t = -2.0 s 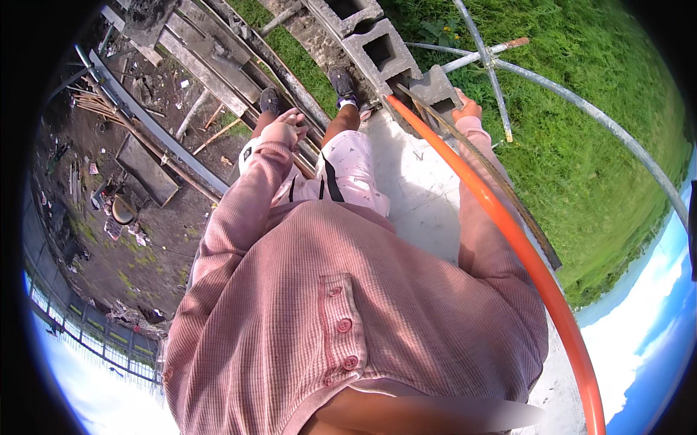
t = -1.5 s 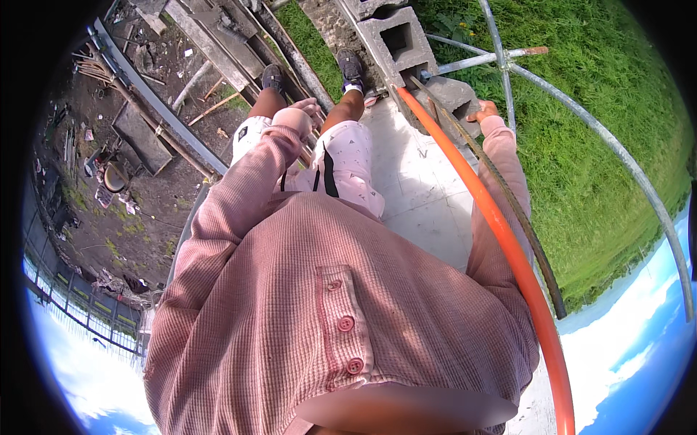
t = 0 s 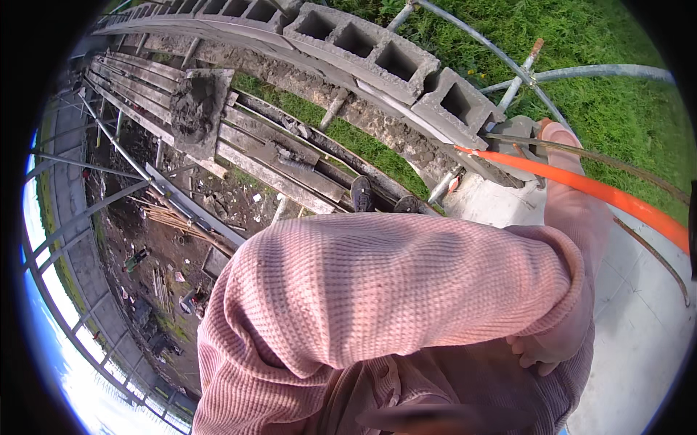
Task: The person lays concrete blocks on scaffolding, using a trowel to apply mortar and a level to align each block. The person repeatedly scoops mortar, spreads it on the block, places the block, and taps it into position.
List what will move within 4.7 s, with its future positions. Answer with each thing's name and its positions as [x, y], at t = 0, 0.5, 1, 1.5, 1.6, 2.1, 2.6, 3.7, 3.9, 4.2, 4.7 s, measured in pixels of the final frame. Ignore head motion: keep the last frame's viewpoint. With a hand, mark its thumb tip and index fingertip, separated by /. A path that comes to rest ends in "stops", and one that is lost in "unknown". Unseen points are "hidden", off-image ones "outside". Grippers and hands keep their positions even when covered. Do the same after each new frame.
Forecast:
half hollow concrete block: [516, 144] [518, 140] [523, 149] [525, 136] [525, 133] [523, 139] [521, 139] [525, 146] [525, 146] [524, 147] [520, 150]
left hand: [542, 356]/[544, 354] [486, 110]/[489, 114] [548, 107]/[557, 107] [537, 98]/[550, 100] [538, 95]/[549, 97] [536, 95]/[553, 105] [534, 95]/[549, 107] [536, 113]/[548, 121] [536, 113]/[547, 120] [536, 116]/[545, 121] [537, 121]/[545, 124]
right hand: [528, 138]/[526, 122] [534, 136]/[538, 119] [545, 132]/[552, 127] [546, 204]/[546, 196] [522, 195]/[528, 194] [516, 161]/[536, 176] [513, 167]/[532, 178] [516, 166]/[537, 178] [512, 164]/[536, 180] stops

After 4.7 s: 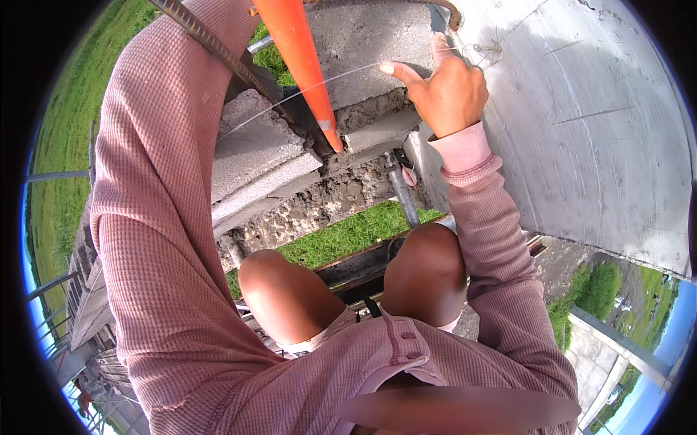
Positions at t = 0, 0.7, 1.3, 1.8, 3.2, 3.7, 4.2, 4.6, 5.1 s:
half hollow concrete block: [368, 41] [357, 36] [357, 37] [348, 44] [334, 43] [318, 5] [188, 265] [192, 405] [298, 384]
left hand: outside outside outside outside [303, 8]/[310, 4] outside [97, 274]/[91, 235] [189, 423]/[173, 406] [296, 405]/[287, 405]
right hand: [386, 69]/[444, 42] [385, 74]/[433, 52] [376, 60]/[429, 25] [375, 64]/[426, 33] [419, 146]/[435, 105] [431, 150]/[445, 114] [400, 196]/[380, 196] [337, 220]/[336, 219] [293, 317]/[291, 308]

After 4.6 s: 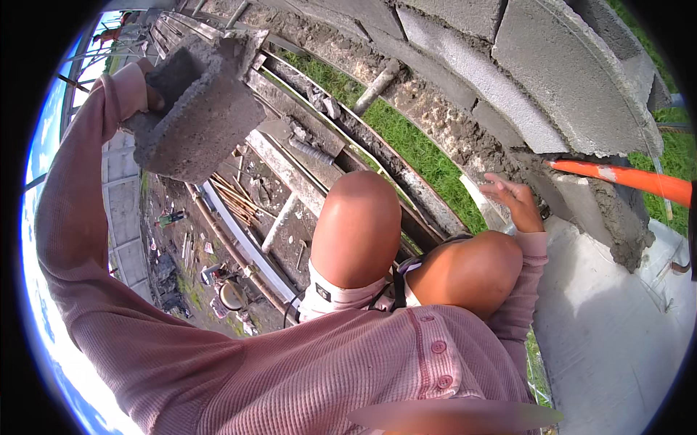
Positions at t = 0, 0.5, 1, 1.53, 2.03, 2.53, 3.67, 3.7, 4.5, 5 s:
half hollow concrete block: [198, 111] [274, 200] [279, 213] [290, 182] [289, 129] [311, 113] [310, 113] [310, 112] [321, 112] [311, 114]
steel trowel with dark wrapped handle: [289, 138] [289, 138] [287, 146] [328, 111] [316, 91] [260, 80] [268, 107] [266, 107] [284, 53] [282, 97]
left hand: [173, 121]/[182, 91] [251, 210]/[243, 200] [261, 227]/[253, 224] [272, 197]/[262, 201] [285, 150]/[286, 155] [315, 129]/[312, 137] [317, 128]/[317, 136] [316, 129]/[317, 136] [304, 123]/[321, 126] [312, 115]/[320, 132]
right hand: [495, 186]/[486, 180] [352, 165]/[359, 159] [311, 158]/[321, 157] [353, 133]/[357, 138] [352, 116]/[354, 121] [291, 102]/[293, 88] [294, 110]/[305, 98] [293, 108]/[304, 96] [307, 88]/[321, 90] [311, 102]/[324, 101]

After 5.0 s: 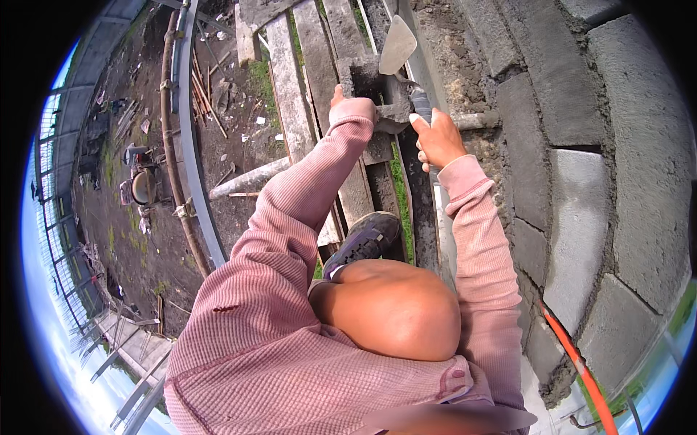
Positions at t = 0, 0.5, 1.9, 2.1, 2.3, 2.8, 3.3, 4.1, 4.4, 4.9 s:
steel trowel with dark wrapped handle: [403, 74] [446, 36] [407, 33] [377, 59] [374, 73] [383, 32] [443, 46] [401, 65] [399, 74] [433, 37]
left hand: [376, 94]/[366, 116] [384, 102]/[363, 125] [377, 98]/[367, 98] [381, 106]/[366, 109] [375, 98]/[373, 113] [370, 91]/[364, 100] [341, 92]/[368, 100] [370, 98]/[364, 100] [370, 90]/[375, 117] [337, 90]/[358, 95]
right hand: [422, 107]/[430, 115] [432, 91]/[437, 102] [401, 90]/[420, 84] [401, 97]/[422, 92] [405, 99]/[426, 95] [405, 84]/[425, 81] [424, 93]/[443, 97] [427, 97]/[436, 106] [423, 109]/[437, 114] [427, 94]/[439, 100]

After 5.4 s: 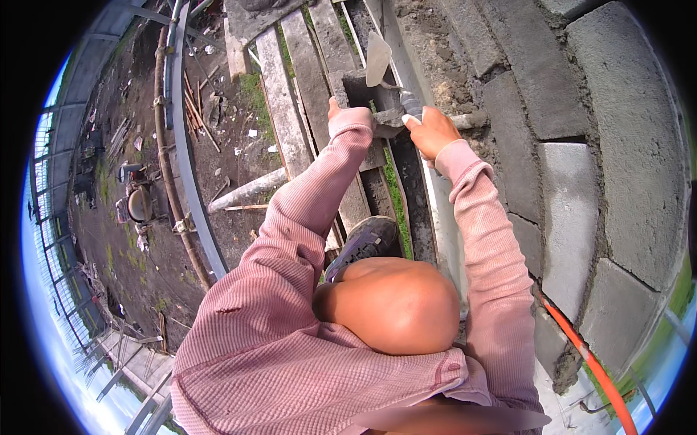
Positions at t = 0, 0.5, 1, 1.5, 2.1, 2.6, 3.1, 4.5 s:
steel trowel with dark wrapped handle: [387, 83] [392, 31] [369, 77] [366, 36] [363, 71] [382, 35] [384, 86] [371, 78]
left hand: [344, 96]/[365, 117] [374, 107]/[358, 131] [337, 96]/[365, 105] [370, 110]/[368, 129] [371, 106]/[360, 125] [342, 104]/[360, 106] [340, 102]/[363, 112] [334, 97]/[360, 105]
right hand: [408, 108]/[424, 112] [402, 85]/[417, 84] [398, 98]/[414, 99] [395, 78]/[411, 76] [394, 87]/[413, 82] [398, 87]/[415, 80] [412, 116]/[428, 114] [402, 94]/[419, 89]

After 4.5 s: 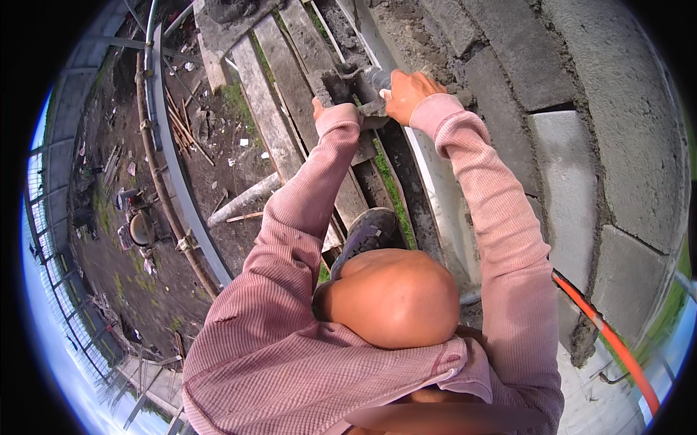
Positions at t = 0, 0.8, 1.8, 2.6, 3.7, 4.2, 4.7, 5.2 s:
steel trowel with dark wrapped handle: [348, 72] [358, 38] [381, 28] [358, 28] [345, 69] [355, 76] [360, 49] [349, 78]
left hand: [316, 96]/[344, 100] [320, 95]/[343, 105] [326, 100]/[340, 105] [314, 102]/[339, 104] [314, 98]/[341, 104] [317, 99]/[344, 103] [327, 94]/[354, 105] [334, 95]/[345, 111]
right hand: [381, 83]/[398, 76] [394, 83]/[411, 76] [398, 76]/[411, 81] [381, 69]/[398, 76] [387, 93]/[404, 88] [384, 96]/[405, 97] [392, 95]/[409, 88] [389, 99]/[407, 93]

